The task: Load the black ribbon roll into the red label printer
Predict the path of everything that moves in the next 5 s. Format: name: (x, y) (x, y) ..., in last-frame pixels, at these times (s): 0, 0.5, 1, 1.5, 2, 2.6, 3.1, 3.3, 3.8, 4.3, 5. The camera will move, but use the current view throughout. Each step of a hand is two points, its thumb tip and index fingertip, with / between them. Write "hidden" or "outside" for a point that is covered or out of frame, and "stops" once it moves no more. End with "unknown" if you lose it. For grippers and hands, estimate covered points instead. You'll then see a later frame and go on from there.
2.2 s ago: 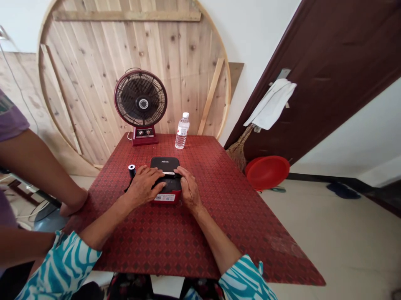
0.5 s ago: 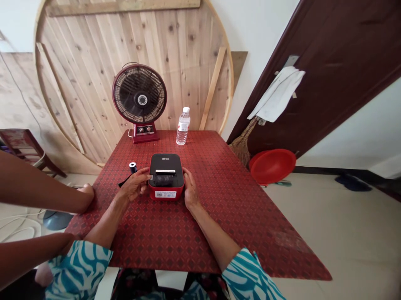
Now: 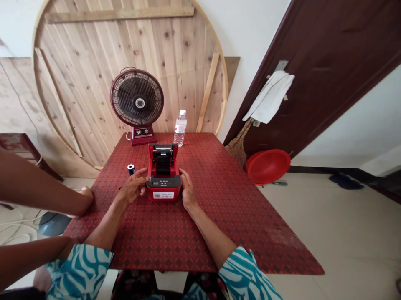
black ribbon roll with white core: (131, 170) (131, 170) (131, 170) (131, 170) (131, 170) (131, 170) (130, 171) (144, 161) (168, 170) hidden hidden
black ribbon roll with white core: (163, 167) (163, 167) (166, 170) (166, 164) (138, 158) (139, 162) stops
left hand: (149, 179)/(149, 170) (149, 163)/(152, 161) (163, 174)/(166, 176) (161, 165)/(165, 161) (138, 160)/(137, 154) (126, 162)/(125, 159) (133, 171)/(132, 169) (143, 163)/(145, 157) (162, 172)/(168, 169) (166, 173)/(170, 173) (162, 183)/(157, 169)
right hand: (183, 175)/(178, 169) (182, 174)/(178, 169) (182, 175)/(178, 169) (182, 175)/(178, 171) (181, 176)/(178, 171) (181, 176)/(178, 171) (181, 176)/(178, 171) (181, 176)/(178, 170) (181, 175)/(178, 169) (186, 161)/(183, 156) (184, 171)/(177, 164)

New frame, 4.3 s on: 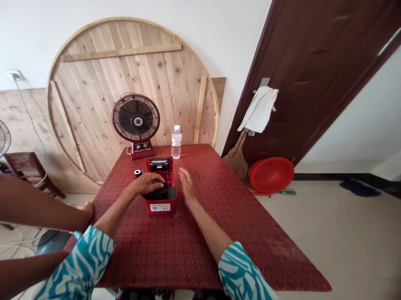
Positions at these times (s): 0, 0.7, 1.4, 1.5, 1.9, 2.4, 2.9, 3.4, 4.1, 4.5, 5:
left hand: (162, 185)/(166, 185) (158, 195)/(154, 181) (137, 185)/(141, 179) (130, 185)/(131, 179) (135, 189)/(134, 185) (145, 187)/(143, 183) (147, 191)/(147, 184) (147, 191)/(148, 185) (145, 189)/(145, 183) (160, 185)/(164, 182) (161, 185)/(166, 181)
right hand: (180, 173)/(178, 168) (177, 182)/(171, 176) (182, 185)/(177, 177) (186, 184)/(183, 177) (180, 185)/(179, 180) (180, 184)/(177, 180) (179, 185)/(176, 181) stops

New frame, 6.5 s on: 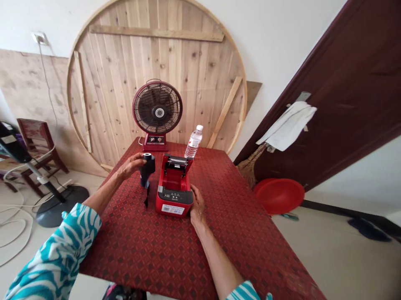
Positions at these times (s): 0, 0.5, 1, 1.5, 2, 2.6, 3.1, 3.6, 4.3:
black ribbon roll with white core: (148, 163) (174, 182) (173, 183) hidden hidden hidden hidden hidden hidden
left hand: (146, 163)/(147, 161) (174, 184)/(178, 181) (176, 186)/(180, 185) (174, 204)/(178, 203) (172, 205)/(178, 202) (171, 210)/(176, 183) (155, 188)/(152, 189) (162, 188)/(154, 193) (161, 188)/(153, 193)
right hand: (191, 190)/(188, 185) (190, 190)/(187, 184) (192, 189)/(189, 182) (199, 161)/(194, 155) (200, 177)/(190, 173) (196, 193)/(190, 181) (198, 189)/(193, 181) (193, 189)/(188, 183) (193, 190)/(188, 184)

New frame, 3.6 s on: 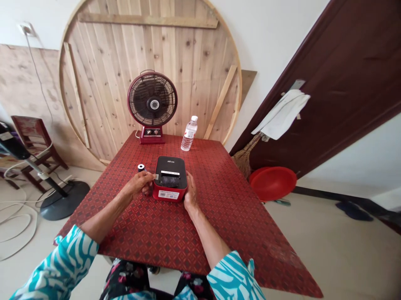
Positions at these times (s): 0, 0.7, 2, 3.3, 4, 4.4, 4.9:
black ribbon roll with white core: (141, 168) (141, 168) (141, 168) (141, 168) (141, 169) (168, 165) (171, 171)
black ribbon roll with white core: hidden hidden (170, 172) (149, 159) stops
left hand: (158, 175)/(151, 181) (157, 176)/(150, 181) (172, 174)/(176, 176) (149, 161)/(148, 155) (143, 172)/(140, 167) (164, 166)/(166, 158) (170, 176)/(174, 174)

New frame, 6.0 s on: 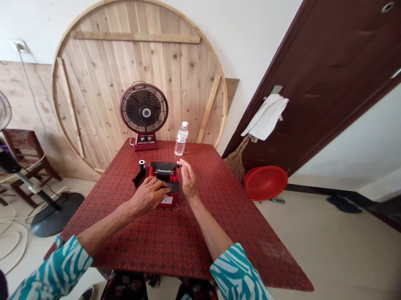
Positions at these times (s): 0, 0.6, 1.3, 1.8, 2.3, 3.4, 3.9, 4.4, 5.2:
left hand: (166, 195)/(171, 192) (165, 203)/(172, 191) (155, 190)/(156, 178) (152, 175)/(149, 170) (156, 174)/(149, 172) (150, 182)/(145, 182) (150, 183)/(145, 182) (157, 170)/(161, 169) unknown
right hand: (184, 167)/(179, 160) (180, 187)/(175, 178) (180, 188)/(174, 179) (181, 186)/(175, 177) (181, 188)/(174, 179) (184, 182)/(181, 176) (183, 183)/(179, 177) stops

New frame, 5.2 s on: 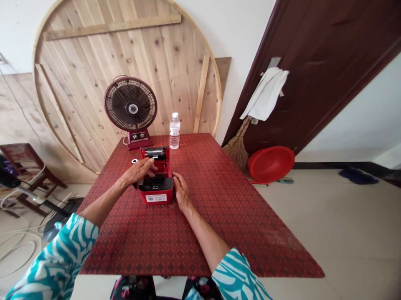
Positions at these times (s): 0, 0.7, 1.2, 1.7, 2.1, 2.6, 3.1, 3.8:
black ribbon roll with white core: (157, 176) (156, 174) (118, 163) (124, 172) stops
black ribbon roll with white core: (135, 163) (135, 163) (135, 163) (135, 163) (135, 166) (146, 169) (155, 172) hidden
right hand: (174, 178)/(171, 173) (174, 178)/(170, 174) (173, 179)/(171, 174) (173, 179)/(171, 174) (173, 179)/(170, 175) (173, 178)/(170, 174) (173, 178)/(170, 173) (176, 151)/(174, 147)

